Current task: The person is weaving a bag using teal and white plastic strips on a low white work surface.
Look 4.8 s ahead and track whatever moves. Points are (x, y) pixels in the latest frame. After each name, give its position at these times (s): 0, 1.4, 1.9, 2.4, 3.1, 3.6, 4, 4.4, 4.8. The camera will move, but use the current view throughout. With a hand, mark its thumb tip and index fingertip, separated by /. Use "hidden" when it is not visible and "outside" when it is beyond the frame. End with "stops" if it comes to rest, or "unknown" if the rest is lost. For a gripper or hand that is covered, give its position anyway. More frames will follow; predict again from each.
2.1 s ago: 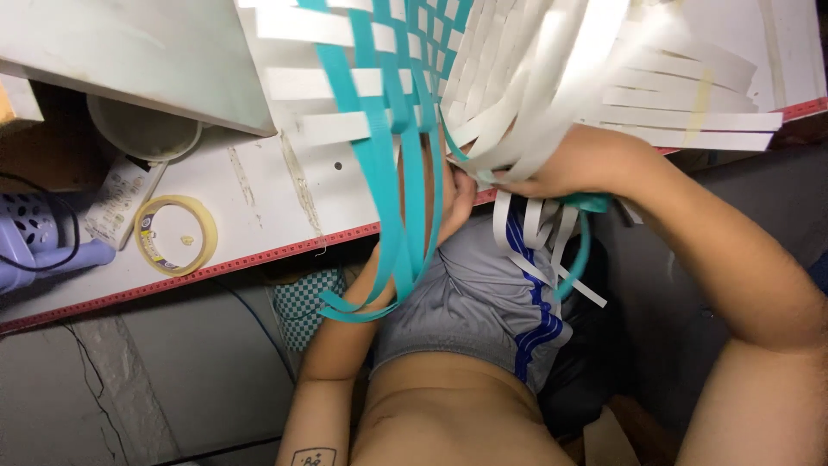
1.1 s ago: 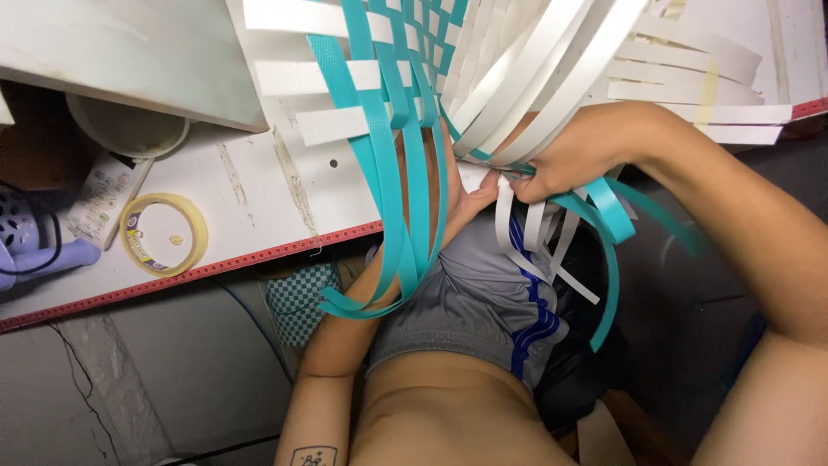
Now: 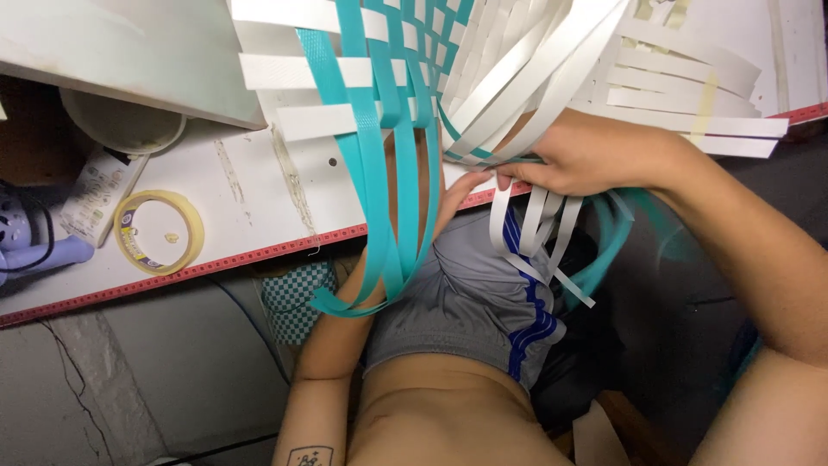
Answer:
teal and white woven strip bag: (442, 78) (452, 76) (453, 73) (463, 75) (459, 55) stops
left hand: (496, 183)/(443, 117) (478, 170)/(448, 118) (483, 162)/(453, 111) (477, 190)/(449, 142) (438, 206)/(464, 170) (490, 149)/(467, 83) (490, 94)/(411, 36) (493, 95)/(418, 38) (494, 100)/(419, 48)
right hand: (502, 178)/(479, 166) (507, 156)/(537, 182) (538, 139)/(550, 140) (539, 131)/(534, 142) (534, 135)/(541, 144) (545, 132)/(529, 149) (522, 146)/(534, 152) (529, 150)/(520, 129) (529, 141)/(552, 136)

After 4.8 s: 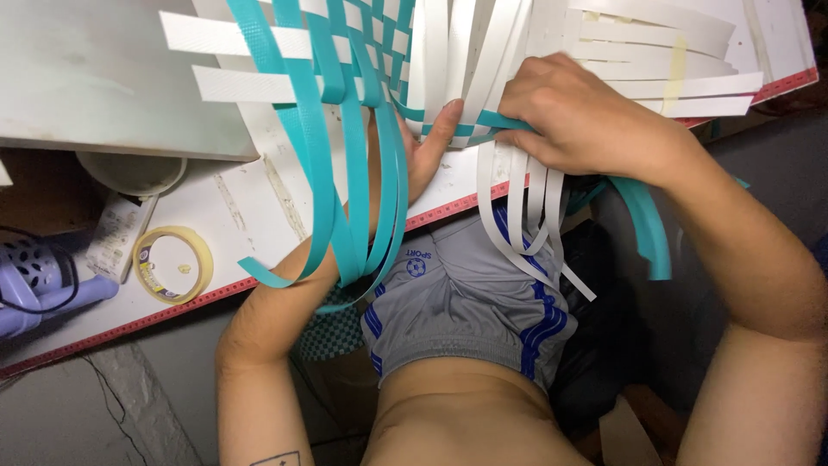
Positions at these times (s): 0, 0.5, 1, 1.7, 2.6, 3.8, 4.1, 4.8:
left hand: (457, 106)/(385, 65) (462, 176)/(440, 200) (509, 130)/(490, 111) (479, 127)/(478, 119) (502, 121)/(484, 116) (510, 103)/(500, 113) (504, 102)/(504, 99) (529, 84)/(520, 90)
right hand: (500, 141)/(521, 134) (509, 131)/(501, 126) (514, 145)/(503, 127) (505, 185)/(500, 183) (510, 109)/(517, 114) (531, 96)/(563, 73) (540, 93)/(600, 87) (540, 111)/(545, 97)

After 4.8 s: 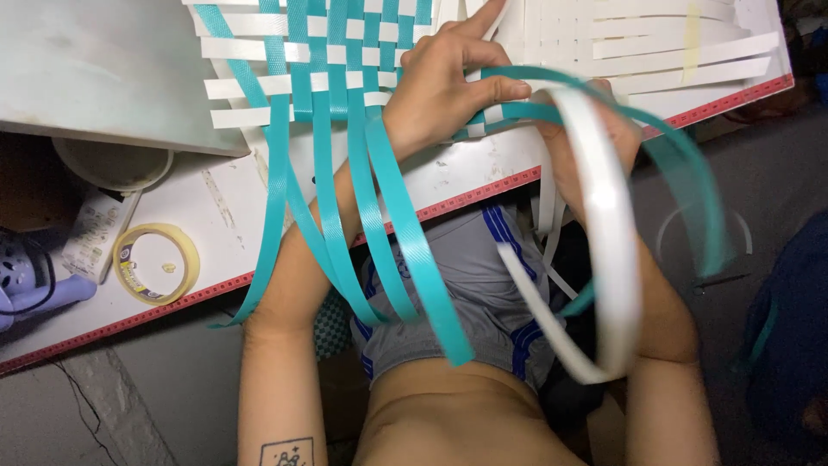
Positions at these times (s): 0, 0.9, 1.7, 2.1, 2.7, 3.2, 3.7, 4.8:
left hand: (526, 84)/(517, 90) (515, 90)/(527, 116) (536, 143)/(515, 119) (524, 121)/(523, 125) (518, 112)/(525, 121) (513, 112)/(523, 121) (520, 108)/(528, 124) (522, 109)/(531, 120)
right hand: (538, 111)/(542, 97) (522, 130)/(531, 105) (555, 100)/(551, 99) (538, 134)/(545, 109) (569, 157)/(537, 151) (574, 159)/(552, 172) (553, 111)/(550, 112) (599, 75)/(608, 71)

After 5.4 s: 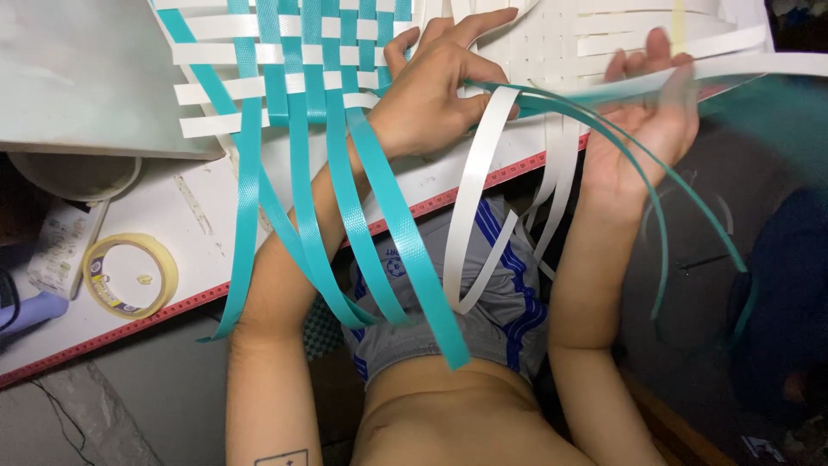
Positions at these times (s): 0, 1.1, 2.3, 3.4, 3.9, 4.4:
left hand: (511, 105)/(520, 113) (519, 88)/(515, 104) (511, 87)/(523, 96) (532, 103)/(528, 112) stops
right hand: (683, 68)/(677, 52) (556, 115)/(544, 100) (538, 116)/(535, 108) (614, 78)/(583, 83) (523, 134)/(532, 102) (596, 87)/(566, 97)

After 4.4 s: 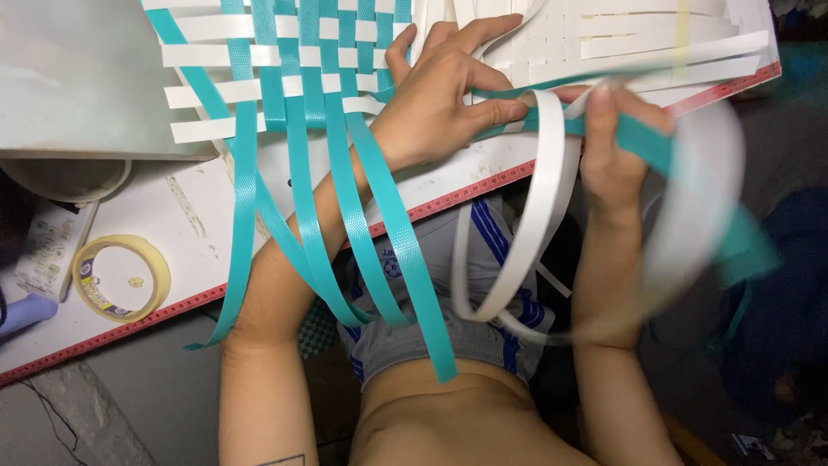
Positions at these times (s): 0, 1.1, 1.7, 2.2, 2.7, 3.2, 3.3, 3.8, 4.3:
left hand: (533, 109)/(522, 123) (529, 111)/(537, 107) (515, 105)/(555, 102) (558, 132)/(582, 103) (578, 135)/(595, 138) (547, 92)/(564, 110) (551, 93)/(553, 107) (528, 83)/(534, 99) (510, 73)/(536, 84)
right hand: (599, 93)/(568, 101) (542, 104)/(522, 86) (508, 137)/(545, 54) (505, 129)/(563, 33) (534, 120)/(533, 49) (595, 139)/(588, 129) (601, 123)/(593, 118) (601, 121)/(597, 114) (583, 87)/(576, 93)

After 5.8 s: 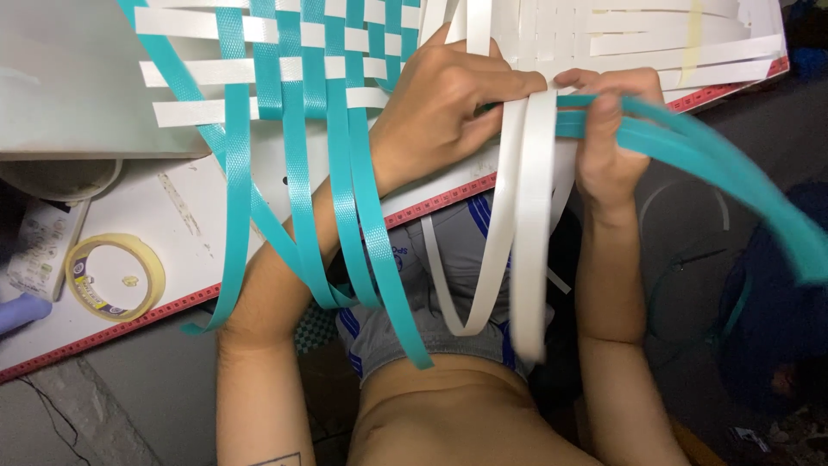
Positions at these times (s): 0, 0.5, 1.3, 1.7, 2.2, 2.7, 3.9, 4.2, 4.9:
left hand: (523, 93)/(555, 96) (521, 89)/(553, 92) (502, 100)/(537, 119) (554, 96)/(559, 80) (482, 145)/(505, 104) (430, 178)/(367, 130) (419, 120)/(397, 72) (433, 113)/(433, 78) (423, 104)/(433, 102)
right hand: (598, 95)/(588, 91) (586, 91)/(572, 90) (548, 108)/(547, 97) (550, 99)/(539, 92) (546, 107)/(539, 86) (550, 105)/(544, 106) (553, 98)/(540, 108) (549, 98)/(542, 107) (550, 98)/(540, 94)

